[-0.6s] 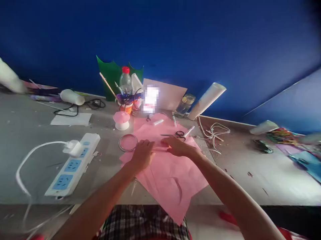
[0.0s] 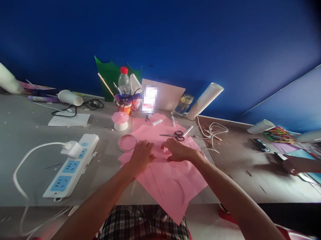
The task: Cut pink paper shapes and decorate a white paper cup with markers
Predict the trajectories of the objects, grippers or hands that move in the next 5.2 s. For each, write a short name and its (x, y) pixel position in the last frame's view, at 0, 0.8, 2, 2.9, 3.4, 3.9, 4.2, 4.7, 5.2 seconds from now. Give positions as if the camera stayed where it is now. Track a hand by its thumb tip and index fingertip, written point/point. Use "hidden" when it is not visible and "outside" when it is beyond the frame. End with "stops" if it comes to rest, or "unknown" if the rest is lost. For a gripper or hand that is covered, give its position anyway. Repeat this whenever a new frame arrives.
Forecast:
pink paper sheet with curved cutout: (161, 169) (159, 129) (158, 119) (165, 130) (163, 134) (164, 136) (163, 132) stops
black-handled scissors: (175, 135) hidden hidden (182, 159) (168, 152) (181, 146) (178, 147) (172, 150) (176, 161)
left hand: (153, 155)/(153, 150) (146, 135)/(142, 138) (136, 132)/(133, 133) (144, 134)/(146, 137) (154, 144)/(158, 148) (163, 156)/(165, 159) (154, 144)/(159, 150) (155, 149)/(154, 151) (160, 149)/(156, 151)
right hand: (168, 160)/(163, 150) (174, 119)/(176, 104) (179, 137)/(174, 134) (180, 163)/(173, 154) (163, 152)/(162, 148) (172, 147)/(176, 143) (171, 147)/(175, 144) (170, 153)/(164, 151) (174, 161)/(169, 166)

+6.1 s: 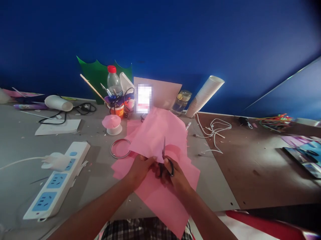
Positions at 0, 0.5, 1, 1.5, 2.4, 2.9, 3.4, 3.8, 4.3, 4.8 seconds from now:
left hand: (158, 156)/(157, 167) (157, 157)/(158, 168) (157, 158)/(157, 167) (155, 157)/(155, 167) (155, 156)/(154, 168) (154, 157)/(153, 169) (149, 147)/(149, 144) (147, 147)/(148, 146) stops
right hand: (163, 157)/(159, 166) (164, 158)/(159, 167) (163, 159)/(160, 168) (161, 160)/(161, 167) (160, 161)/(159, 165) (160, 162)/(160, 166) (157, 163)/(158, 167) (156, 165)/(157, 167) stops

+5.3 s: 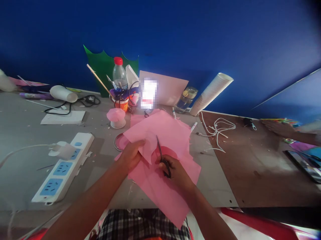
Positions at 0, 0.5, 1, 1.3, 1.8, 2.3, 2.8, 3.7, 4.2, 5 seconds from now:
pink paper sheet with curved cutout: (161, 134) (162, 135) (162, 136) (163, 136) (164, 137) (163, 137) (164, 138) (165, 143) (166, 145) (166, 147)

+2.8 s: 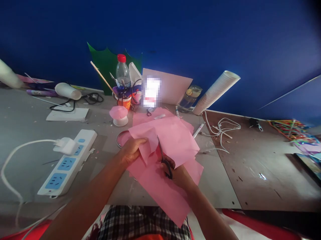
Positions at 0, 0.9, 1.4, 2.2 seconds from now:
pink paper sheet with curved cutout: (166, 137) (167, 142) (168, 144) (168, 145)
left hand: (149, 139)/(150, 135) (150, 141)/(152, 137) (149, 141)/(151, 139) (148, 142)/(146, 141)

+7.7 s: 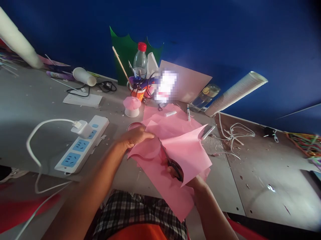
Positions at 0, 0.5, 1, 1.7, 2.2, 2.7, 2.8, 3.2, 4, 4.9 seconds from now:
pink paper sheet with curved cutout: (174, 146) (181, 142) (180, 141) (180, 140) (180, 141) (180, 142) stops
black-handled scissors: hidden (175, 159) (172, 151) (170, 150) (171, 152) (170, 152) (170, 152) (171, 153) (171, 154) (171, 158)
left hand: (156, 138)/(153, 137) (146, 118)/(158, 128) unknown

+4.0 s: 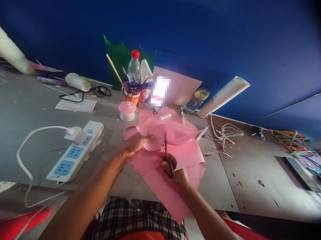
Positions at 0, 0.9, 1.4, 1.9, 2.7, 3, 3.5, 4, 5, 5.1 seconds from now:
left hand: (155, 136)/(157, 137) (153, 136)/(154, 137) (155, 139)/(156, 139) (152, 138)/(153, 140) (153, 141)/(152, 144) (152, 138)/(149, 141) (150, 128)/(157, 129) (161, 134)/(158, 135) (160, 137)/(157, 144) (160, 137)/(158, 144)

